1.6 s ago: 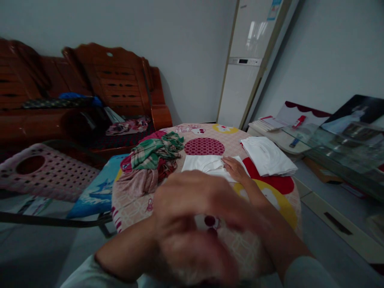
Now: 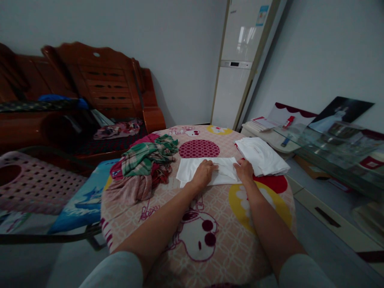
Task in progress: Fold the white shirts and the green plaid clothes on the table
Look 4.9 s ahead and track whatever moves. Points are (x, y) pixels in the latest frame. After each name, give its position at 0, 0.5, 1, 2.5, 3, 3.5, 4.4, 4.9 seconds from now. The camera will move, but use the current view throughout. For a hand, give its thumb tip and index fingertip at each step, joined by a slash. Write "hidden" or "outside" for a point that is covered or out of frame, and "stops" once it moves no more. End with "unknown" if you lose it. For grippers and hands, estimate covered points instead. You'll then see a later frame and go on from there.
white shirt: (211, 171) (209, 169) (209, 172) (212, 166) (237, 160) (257, 154) (262, 156) (262, 156)
left hand: (213, 169)/(218, 169) (216, 180)/(222, 174) (195, 165)/(198, 159) (182, 157)/(184, 154) (184, 158)/(185, 156) (185, 159)/(187, 157) (181, 161)/(185, 155) (149, 152)/(151, 150)
right hand: (235, 163)/(236, 167) (224, 162)/(220, 156) (213, 172)/(210, 163) (213, 156)/(216, 156) unknown

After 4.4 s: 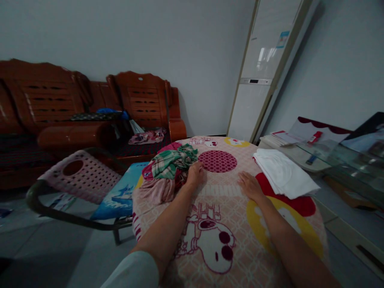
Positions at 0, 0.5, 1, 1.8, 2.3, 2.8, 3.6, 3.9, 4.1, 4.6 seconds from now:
green plaid garment: (173, 162) (177, 160) (204, 171) (208, 175) (223, 173) (221, 173) (225, 176) (225, 178) (224, 178) (229, 179)
left hand: (200, 169)/(204, 164) (174, 158)/(176, 156) (235, 193)/(238, 194) (202, 169)/(197, 165) (234, 190)/(239, 183) (206, 173)/(209, 172) (198, 161)/(199, 164) (213, 172)/(218, 165) unknown
right hand: (238, 181)/(237, 176) (241, 181)/(238, 176) (242, 180)/(238, 179) (221, 192)/(221, 188) (240, 177)/(239, 173) (240, 187)/(234, 172) (252, 182)/(248, 174) stops

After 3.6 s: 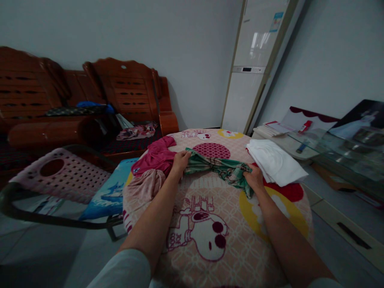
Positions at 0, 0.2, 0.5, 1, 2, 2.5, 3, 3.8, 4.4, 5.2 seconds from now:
green plaid garment: (218, 168) (219, 170) (217, 170) (222, 170) (218, 172) (224, 171) (226, 172) (230, 188) (232, 184) (241, 209)
left hand: (190, 154)/(191, 157) (205, 164)/(211, 157) unknown
right hand: (244, 172)/(241, 165) (245, 172)/(241, 166) (245, 172)/(242, 166) (244, 172)/(240, 167) (253, 168)/(251, 165) (267, 165)/(266, 163) (268, 166)/(267, 163) (277, 162)/(275, 161) (273, 163)/(271, 163) (243, 153)/(240, 153)

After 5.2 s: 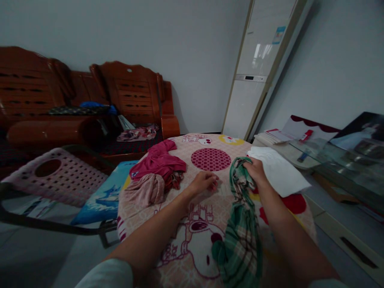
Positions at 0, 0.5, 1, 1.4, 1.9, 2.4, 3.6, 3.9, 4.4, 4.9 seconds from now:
green plaid garment: (241, 220) (213, 186) (212, 186) (214, 189) (212, 187) (205, 185) (200, 186) (200, 185) (202, 183) (216, 175)
left hand: (218, 179)/(218, 182) (197, 167)/(199, 169) (194, 172)/(193, 163) (208, 168)/(213, 165) (199, 164)/(202, 160) (177, 154)/(178, 149) (168, 150)/(169, 148) (176, 154)/(173, 147) (176, 153)/(177, 149) (194, 152)/(196, 141)
right hand: (244, 161)/(241, 160) (229, 159)/(228, 159) (220, 183)/(222, 186) (219, 180)/(222, 184) (219, 178)/(224, 185) (218, 180)/(220, 186) (206, 184)/(207, 189) (207, 173)/(203, 172) (217, 155)/(215, 155) (243, 139)/(243, 135)

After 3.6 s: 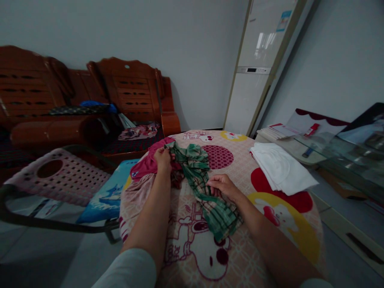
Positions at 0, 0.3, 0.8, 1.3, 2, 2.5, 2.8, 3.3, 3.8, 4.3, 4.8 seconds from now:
green plaid garment: (202, 184) (203, 184) (204, 181) (218, 173) (216, 178) (217, 176) (217, 176) (216, 176) stops
left hand: (169, 148)/(170, 146) (177, 152)/(174, 145) (177, 152)/(178, 147) (195, 150)/(197, 138) (194, 165)/(192, 160) (183, 157)/(185, 152) (184, 166)/(188, 155) (174, 164)/(171, 153) (170, 161)/(169, 150) (177, 170)/(180, 160) (171, 161)/(169, 157)
right hand: (208, 183)/(209, 187) (209, 171)/(205, 170) (219, 152)/(217, 152) (246, 135)/(246, 131) (229, 181)/(233, 183) (255, 172)/(256, 173) (227, 175)/(229, 177) (227, 177)/(226, 179) stops

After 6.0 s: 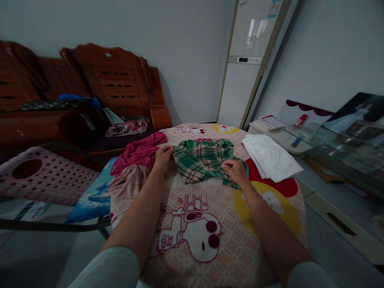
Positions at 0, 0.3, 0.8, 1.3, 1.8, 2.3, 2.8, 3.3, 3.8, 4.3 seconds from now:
left hand: (176, 150)/(173, 149) (167, 145)/(166, 144) (190, 154)/(192, 153) (209, 171)/(210, 168) (207, 173)/(208, 171) (206, 173)/(207, 172) (205, 173)/(210, 170) (206, 173)/(208, 173) (205, 180)/(206, 182) (204, 166)/(206, 166)
right hand: (222, 165)/(221, 168) (216, 176)/(214, 171) (223, 172)/(217, 169) (221, 170)/(219, 171) (220, 174)/(217, 171) (223, 171)/(218, 170) (223, 168)/(220, 169) (225, 167)/(220, 167) (216, 175)/(214, 172) (217, 172)/(216, 171)

